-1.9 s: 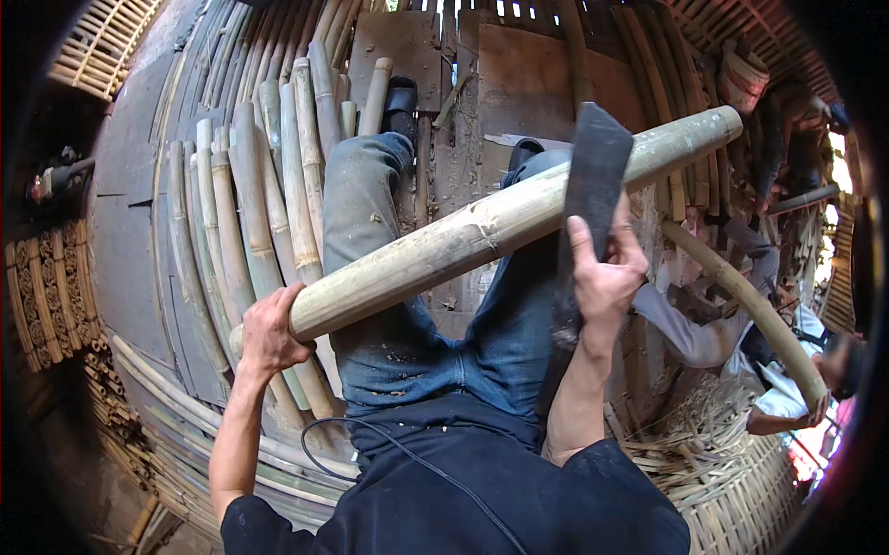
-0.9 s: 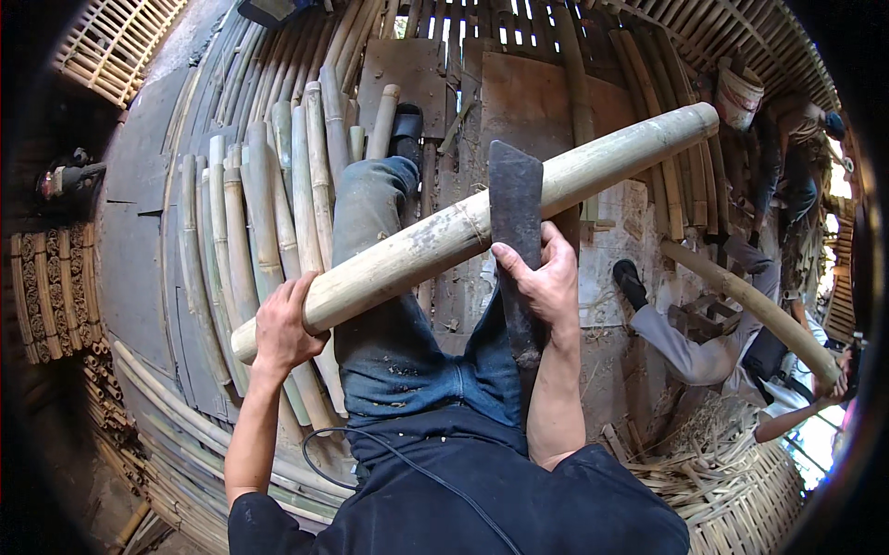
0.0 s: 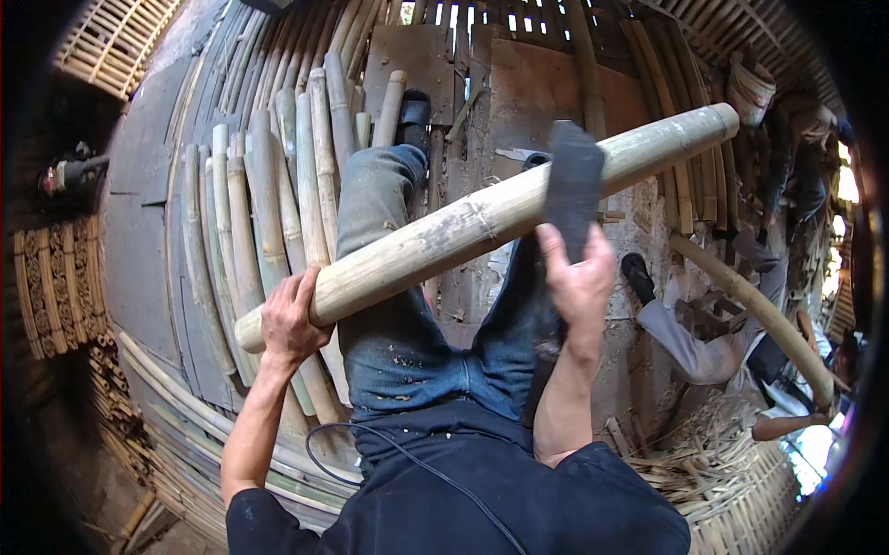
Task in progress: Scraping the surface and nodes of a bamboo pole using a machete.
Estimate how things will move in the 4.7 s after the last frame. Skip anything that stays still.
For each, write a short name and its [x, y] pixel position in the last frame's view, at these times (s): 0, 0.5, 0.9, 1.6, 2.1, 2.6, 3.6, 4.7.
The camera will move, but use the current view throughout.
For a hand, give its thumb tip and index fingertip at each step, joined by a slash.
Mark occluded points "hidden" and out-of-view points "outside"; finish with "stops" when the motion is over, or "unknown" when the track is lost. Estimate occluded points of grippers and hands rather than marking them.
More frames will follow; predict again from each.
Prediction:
dark steel machete: [563, 250] [546, 250] [469, 264] [550, 253] [567, 256] [499, 259] [438, 271] [592, 267]
pale green bamboo pole: [482, 222] [481, 225] [486, 223] [490, 233] [483, 234] [485, 227] [487, 213] [472, 202]
left hand: [325, 310]/[316, 268] [330, 312]/[315, 273] [324, 313]/[315, 273] [317, 309]/[324, 256] [311, 310]/[317, 259] [314, 312]/[322, 257] [310, 309]/[329, 254] [324, 273]/[310, 233]
right hand: [532, 228]/[545, 226] [513, 234]/[526, 229] [457, 254]/[473, 239] [522, 235]/[539, 228] [543, 237]/[554, 230] [480, 256]/[499, 249] [434, 273]/[454, 263] [585, 230]/[593, 232]

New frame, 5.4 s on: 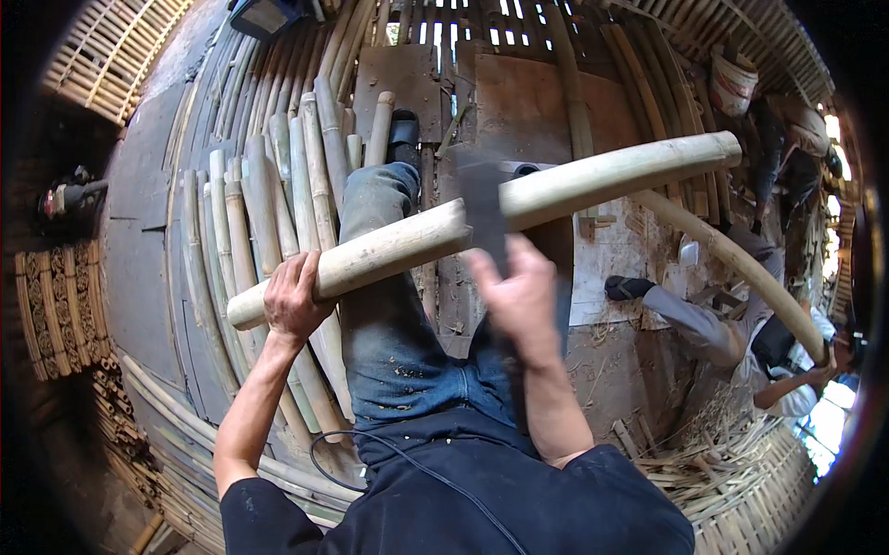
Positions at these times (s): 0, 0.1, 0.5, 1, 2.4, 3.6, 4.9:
dark steel machete: [490, 264] [408, 281] [564, 267] [586, 265] [449, 270] [549, 261] [493, 268]
pale green bamboo pole: [472, 221] [472, 218] [476, 224] [475, 220] [471, 216] [479, 207] [473, 193]
right hand: [472, 254]/[487, 251] [407, 285]/[430, 276] [543, 238]/[555, 240] [567, 226]/[575, 230] [441, 267]/[458, 262] [527, 234]/[538, 238] [478, 242]/[489, 236]

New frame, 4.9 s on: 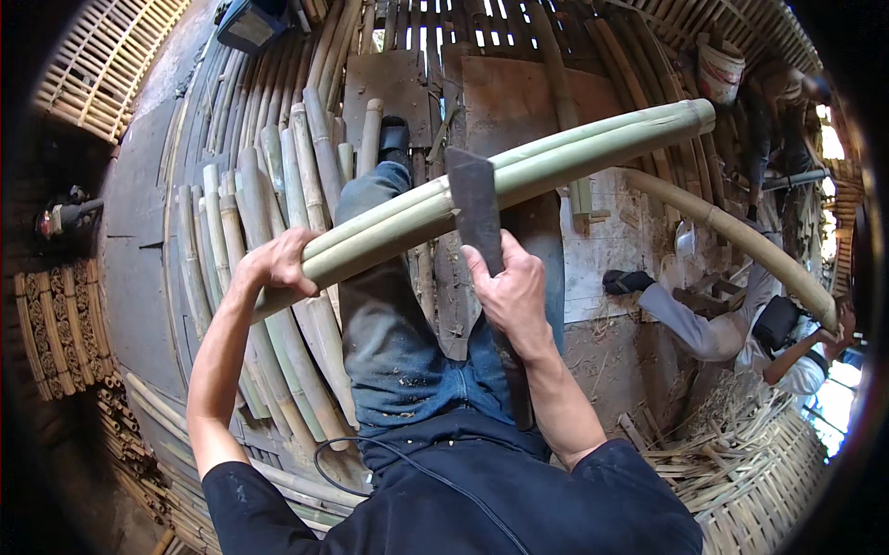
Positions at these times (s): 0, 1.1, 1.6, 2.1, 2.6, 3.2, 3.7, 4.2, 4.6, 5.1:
dark steel machete: [488, 271] [527, 266] [507, 275] [396, 290] [414, 285] [447, 281] [409, 292] [419, 289] [456, 269] [504, 280]
pale green bamboo pole: [465, 197] [457, 205] [470, 240] [467, 228] [472, 222] [473, 217] [478, 206] [475, 197] [465, 180] [362, 159]
left hand: [315, 294]/[328, 254] [301, 295]/[290, 255] [308, 298]/[295, 266] [311, 298]/[302, 260] [307, 298]/[306, 252] [305, 302]/[310, 253] [305, 297]/[316, 252] [302, 298]/[314, 254] [295, 291]/[302, 258] [313, 309]/[324, 272]
right hand: [472, 246]/[482, 239] [505, 249]/[515, 241] [492, 248]/[505, 240] [401, 297]/[425, 289] [413, 284]/[437, 274] [440, 272]/[459, 267] [410, 293]/[434, 286] [413, 289]/[435, 281] [445, 263]/[466, 259] [480, 254]/[494, 247]

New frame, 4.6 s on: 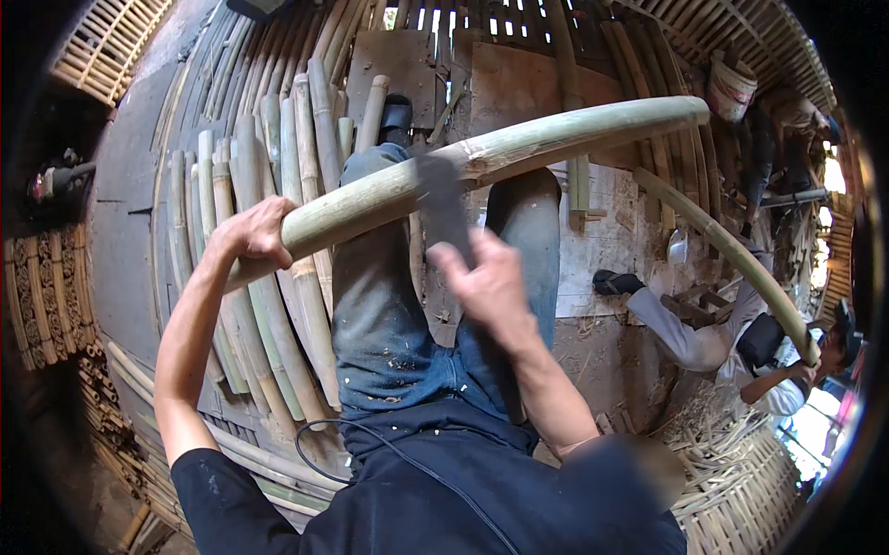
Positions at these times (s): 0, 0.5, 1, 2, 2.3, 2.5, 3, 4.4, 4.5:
dark steel machete: [453, 253] [501, 269] [508, 271] [549, 273] [561, 273] [559, 264] [571, 261] [592, 269] [588, 270]
pale green bamboo pole: [468, 164] [365, 131] [250, 241] [299, 175] stops
grooved green bamboo pole: [569, 86] [569, 86] [569, 86] [569, 86] [569, 86] [569, 86] [569, 86] [518, 235] [514, 243]
left hand: [283, 264]/[293, 231] [300, 283]/[314, 246] [300, 331]/[270, 331] [313, 338]/[297, 321] [286, 323]/[267, 306] [248, 209]/[232, 198] [570, 193]/[549, 164] [265, 355]/[273, 295] [262, 332]/[265, 281]
right hand: [443, 245]/[464, 243] [479, 240]/[493, 234] [494, 238]/[511, 240] [545, 240]/[556, 255] [555, 248]/[563, 262] [554, 250]/[561, 271] [566, 258]/[575, 283] [589, 265]/[587, 259] [586, 258]/[583, 254]

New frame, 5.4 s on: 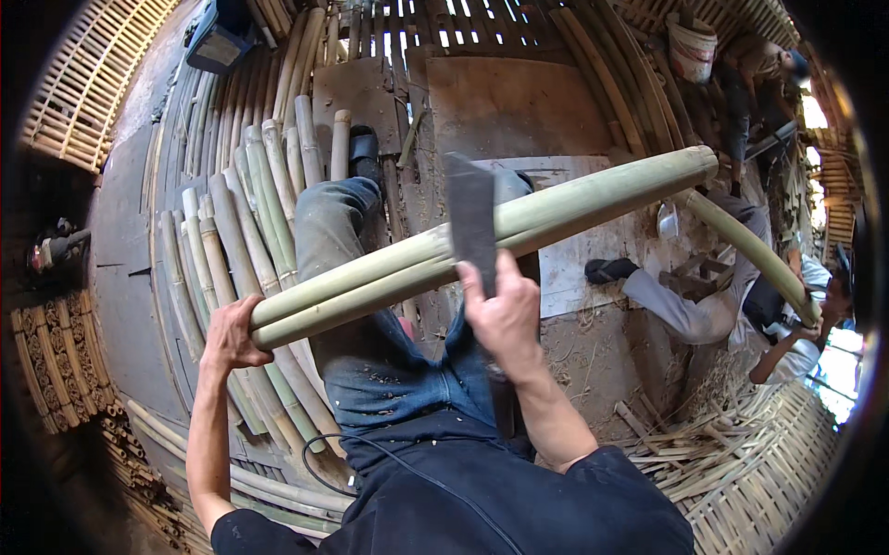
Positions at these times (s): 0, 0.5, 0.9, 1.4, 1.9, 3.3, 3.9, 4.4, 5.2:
dark steel machete: [481, 271] [492, 270] [574, 271] [561, 270] [553, 266] [392, 307] [414, 290] [415, 291] [447, 273]
grooved green bamboo pole: [458, 250] [463, 248] [461, 242] [459, 236] [463, 234] [452, 229] [447, 224] [448, 216] [446, 206]
left hand: [266, 352]/[263, 307] [269, 351]/[266, 306] [270, 354]/[265, 310] [263, 349]/[266, 305] [265, 348]/[269, 304] [255, 339]/[272, 298] [277, 325]/[283, 266] [271, 320]/[286, 262] [271, 321]/[289, 271]
right hand: [473, 257]/[492, 257] [477, 255]/[501, 259] [555, 231]/[568, 243] [539, 233]/[553, 242] [522, 238]/[539, 247] [390, 305]/[423, 300] [400, 297]/[430, 293] [396, 297]/[428, 294] [435, 269]/[463, 273]

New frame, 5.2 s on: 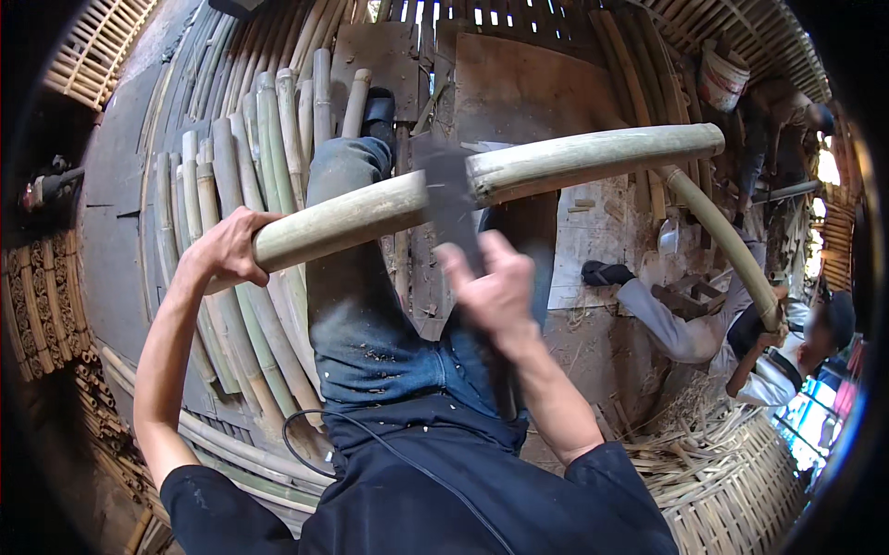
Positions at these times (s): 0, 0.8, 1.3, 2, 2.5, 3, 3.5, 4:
dark steel machete: [463, 253] [572, 253] [531, 262] [516, 248] [497, 239] [494, 243] [422, 256] [402, 262]
grooved green bamboo pole: [472, 182] [466, 165] [461, 176] [460, 207] [457, 198] [460, 196] [466, 190] [473, 191]
left hand: [263, 282]/[288, 229] [261, 283]/[272, 241] [255, 290]/[276, 242] [270, 274]/[265, 231] [268, 269]/[271, 229] [268, 270]/[269, 231] [273, 273]/[273, 233] [274, 270]/[276, 233]
right hand: [452, 246]/[478, 254] [558, 212]/[563, 218] [514, 236]/[525, 232] [504, 228]/[556, 181] [493, 226]/[538, 171] [496, 229]/[540, 178] [431, 256]/[458, 188] [414, 260]/[434, 192]

